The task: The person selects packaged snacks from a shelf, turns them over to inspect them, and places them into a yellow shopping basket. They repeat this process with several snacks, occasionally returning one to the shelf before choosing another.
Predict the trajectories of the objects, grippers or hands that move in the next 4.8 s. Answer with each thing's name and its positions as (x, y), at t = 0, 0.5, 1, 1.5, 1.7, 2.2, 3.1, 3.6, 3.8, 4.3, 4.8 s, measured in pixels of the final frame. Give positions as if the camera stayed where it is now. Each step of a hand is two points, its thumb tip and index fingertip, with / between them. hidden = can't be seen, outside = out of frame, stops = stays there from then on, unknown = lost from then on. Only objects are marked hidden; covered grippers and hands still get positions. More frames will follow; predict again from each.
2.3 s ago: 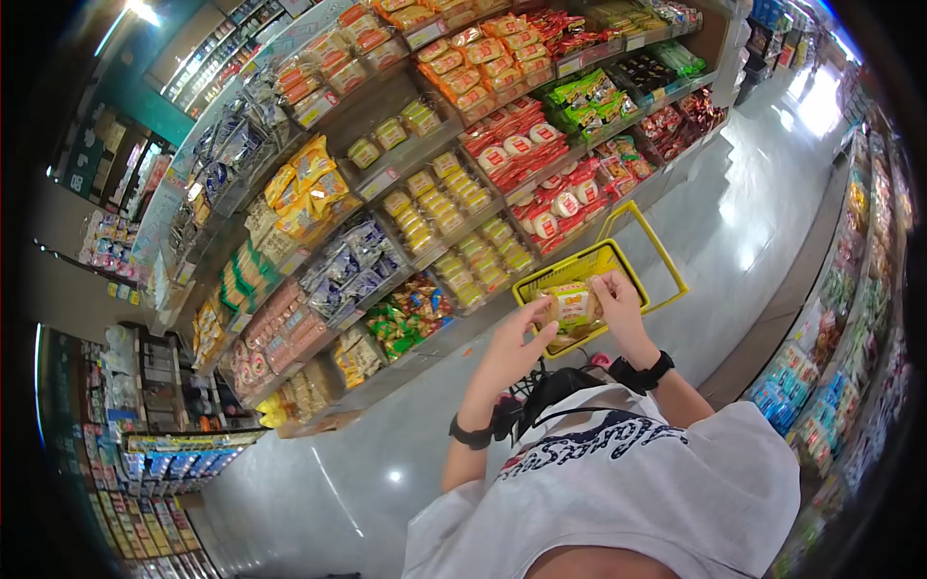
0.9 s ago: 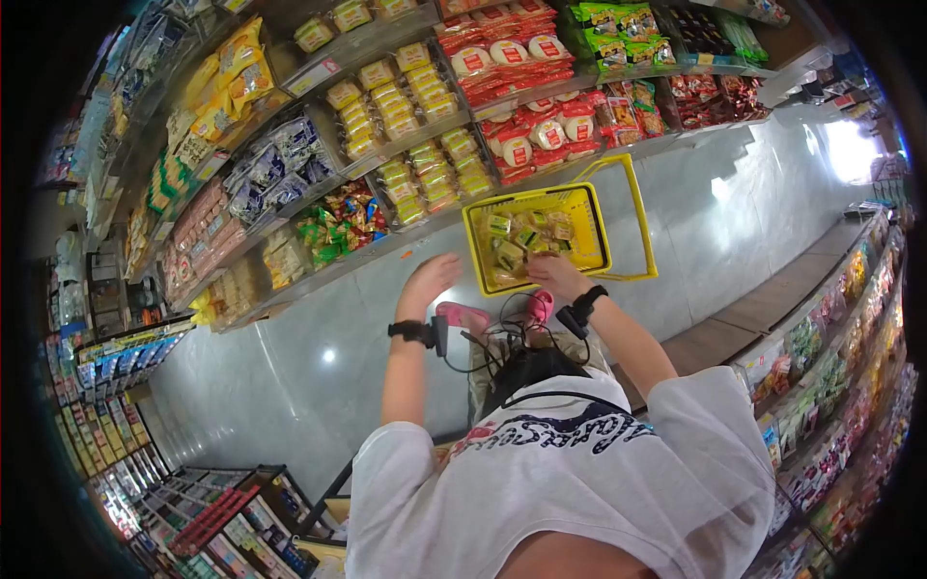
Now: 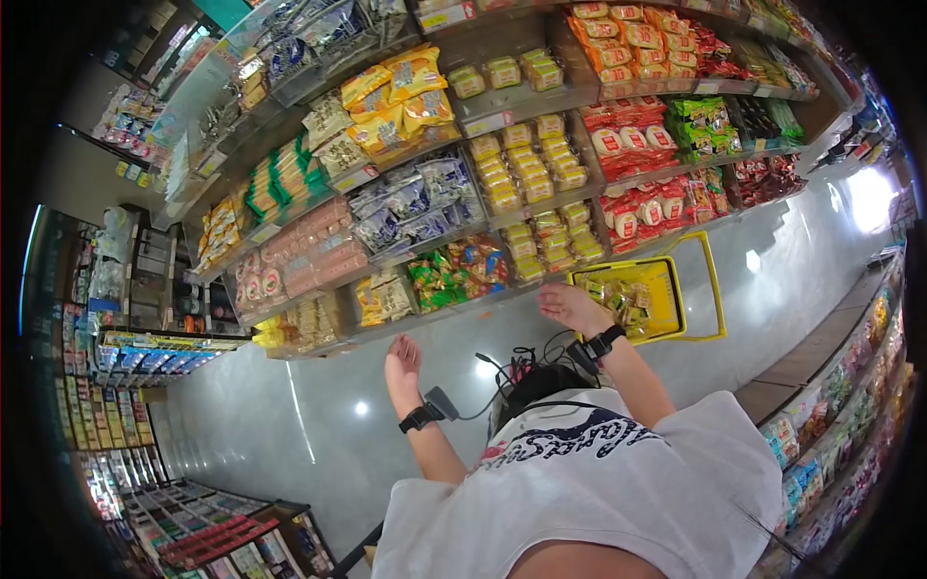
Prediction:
clear-wrapped cake with green and white label: (546, 75) (546, 75) (546, 75) (540, 72) (539, 76) (542, 71) (508, 57) (497, 108) (473, 190) (491, 311) (576, 334)
left hand: (395, 341)/(401, 335) (350, 325)/(350, 317) (491, 66)/(506, 68) (528, 53)/(531, 69) (533, 57)/(538, 71) (531, 57)/(535, 67) (496, 38)/(499, 44) (450, 99)/(468, 95) (430, 198)/(425, 167) (453, 309)/(465, 296) (541, 326)/(555, 312)
right hand: (552, 286)/(542, 288) (571, 233)/(559, 233) (575, 62)/(565, 62) (539, 51)/(534, 54) (538, 53)/(533, 56) (540, 42)/(537, 45) (527, 66)/(513, 59) (511, 122)/(515, 94) (492, 199)/(492, 178) (521, 302)/(508, 313) (618, 338)/(597, 349)

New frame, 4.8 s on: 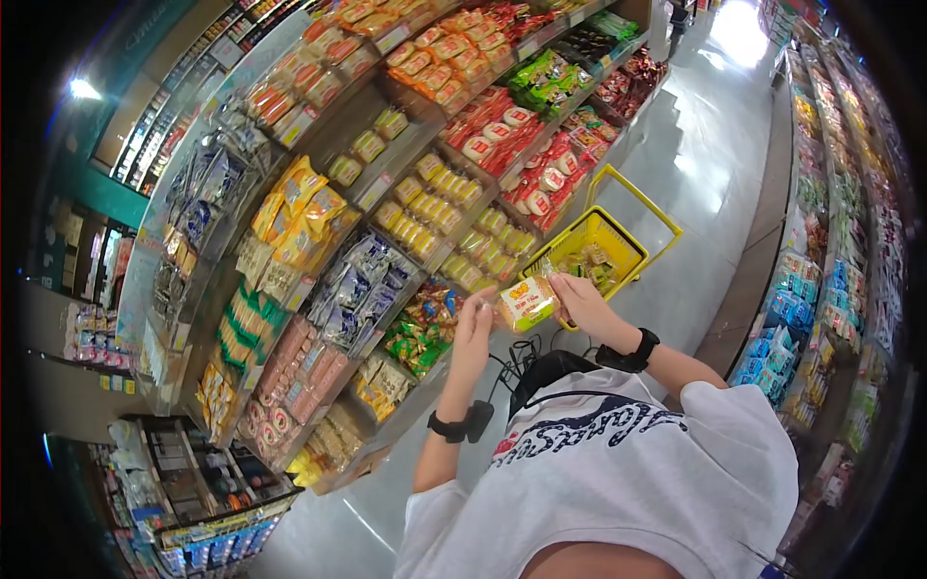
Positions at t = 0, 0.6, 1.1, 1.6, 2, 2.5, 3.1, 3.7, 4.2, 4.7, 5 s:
clear-wrapped cake with green and white label: (527, 301) (610, 242) (623, 216) (632, 235) (635, 261) (619, 255) hidden hidden hidden hidden hidden
left hand: (486, 308)/(493, 292) (582, 239)/(588, 241) (627, 223)/(613, 225) (616, 252)/(597, 241) (602, 315)/(581, 314) (597, 296)/(575, 292) (571, 274)/(547, 273) (431, 162)/(428, 160) (355, 109)/(361, 108) (377, 117)/(383, 116) (376, 116)/(379, 118)
right hand: (554, 277)/(548, 299) (635, 217)/(632, 238) (643, 196)/(635, 210) (646, 224)/(639, 231) (644, 247)/(643, 253) (660, 259)/(657, 261) (689, 265)/(687, 271) (553, 140)/(548, 146) (392, 104)/(394, 112) (378, 115)/(385, 109) (374, 117)/(389, 112)

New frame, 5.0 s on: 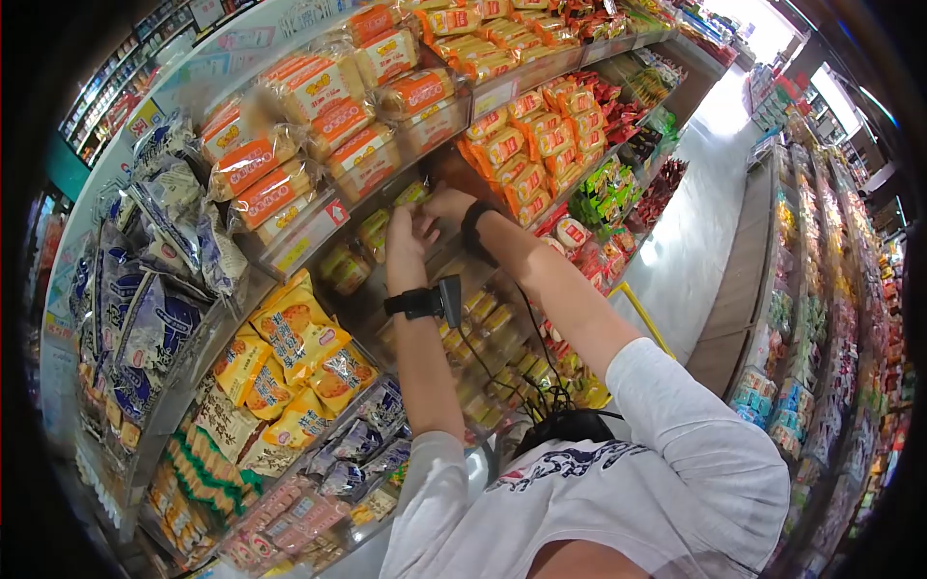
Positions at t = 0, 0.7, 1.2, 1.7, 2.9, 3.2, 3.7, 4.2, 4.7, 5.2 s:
clear-wrapped cake with green and white label: (413, 200) (423, 227) (545, 283) (712, 375) (692, 559) outside outside (675, 568) (675, 487) (653, 423)
left hand: (412, 202)/(414, 204) (398, 237)/(400, 227) (624, 355)/(626, 339) (765, 449)/(771, 437) outside outside outside outside (692, 510)/(681, 517) (655, 482)/(649, 482)
right hand: (417, 211)/(433, 200) (456, 244)/(454, 224) (591, 324)/(603, 265) (744, 389)/(761, 360) (729, 569)/(728, 550) outside outside (722, 562)/(699, 572) (711, 478)/(695, 483) (674, 415)/(665, 414)

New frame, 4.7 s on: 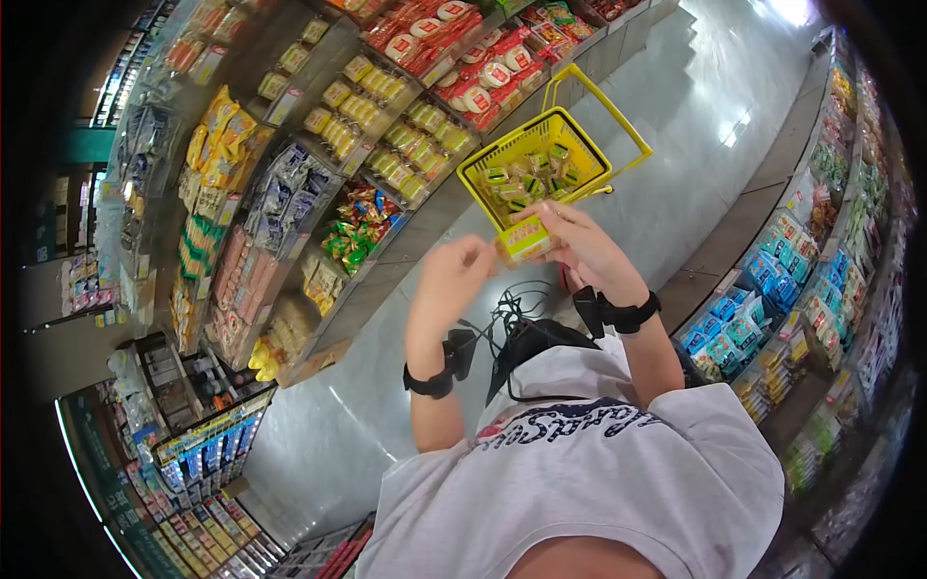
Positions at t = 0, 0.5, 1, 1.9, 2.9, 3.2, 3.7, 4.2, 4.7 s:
clear-wrapped cake with green and white label: (527, 239) (563, 180) (543, 169) hidden hidden hidden hidden hidden hidden
clear-wrapped cake with green and white label: (294, 58) (294, 58) (294, 58) (294, 58) (299, 55) (301, 53) (248, 57) (325, 24) (430, 51)
left hand: (492, 249)/(486, 264) (471, 208)/(472, 214) (407, 219)/(415, 224) (248, 89)/(264, 73) (266, 56)/(274, 53) (272, 54)/(282, 52) (226, 74)/(228, 72) (285, 49)/(277, 44) (374, 52)/(369, 49)
right hand: (547, 208)/(525, 217) (569, 161)/(563, 164) (544, 153)/(541, 156) (337, 17)/(329, 21) (289, 40)/(293, 41) (288, 39)/(292, 40) (240, 47)/(236, 43) (313, 2)/outside (430, 7)/(420, 5)

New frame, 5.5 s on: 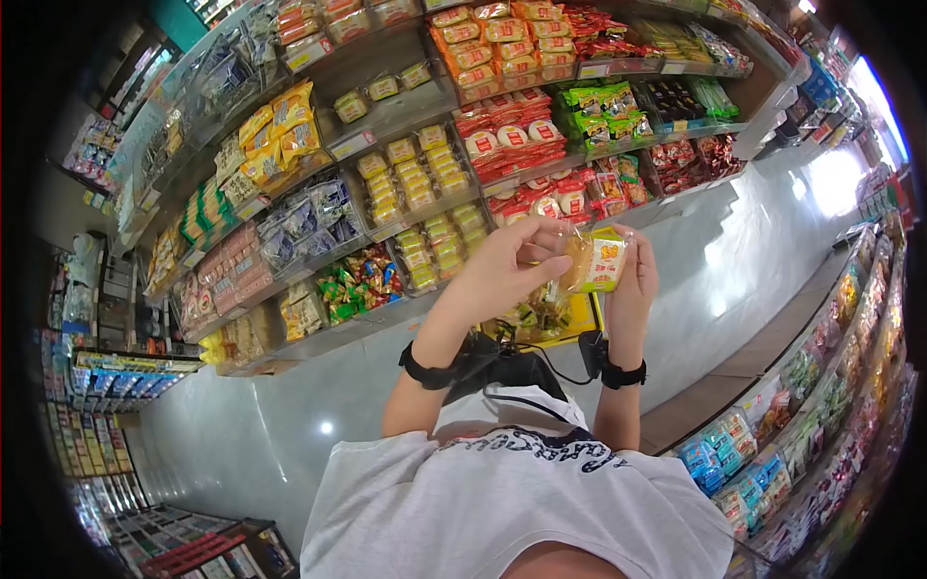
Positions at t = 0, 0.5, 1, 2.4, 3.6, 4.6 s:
clear-wrapped cake with green and white label: (597, 262) (626, 268) (604, 273) hidden hidden hidden
clear-wrapped cake with green and white label: (350, 107) (350, 107) (350, 107) (350, 107) (357, 103) (370, 65)
left hand: (570, 265)/(569, 230) (576, 258)/(583, 231) (559, 259)/(564, 239) (338, 218)/(355, 207) (342, 100)/(351, 91) (350, 70)/(354, 67)
right hand: (631, 242)/(614, 232) (649, 245)/(633, 235) (602, 271)/(593, 257) (603, 309)/(600, 315) (351, 85)/(361, 89) (371, 60)/(367, 55)

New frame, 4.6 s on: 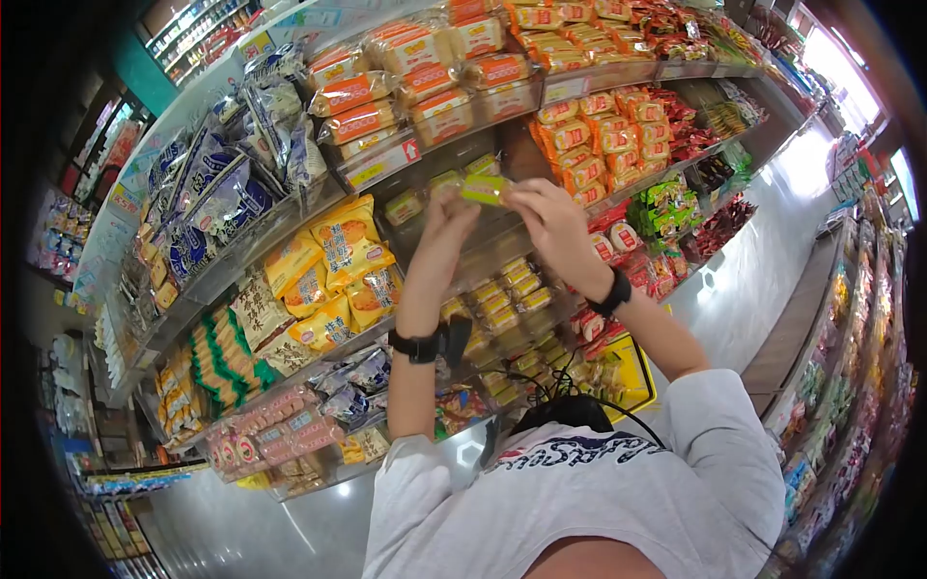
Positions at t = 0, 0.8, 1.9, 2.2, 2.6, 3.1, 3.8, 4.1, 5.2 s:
clear-wrapped cake with green and white label: (484, 191) (644, 393) (653, 484) (624, 518) (607, 564) outside outside outside (598, 565)
left hand: (472, 208)/(463, 194) (650, 430)/(639, 400) (643, 526)/(638, 527) (616, 567)/(611, 568) outside outside outside outside outside
right hand: (523, 208)/(515, 198) (699, 409)/(697, 404) (703, 483)/(705, 475) (665, 524)/(659, 518) (649, 569)/(646, 569) outside outside outside outside

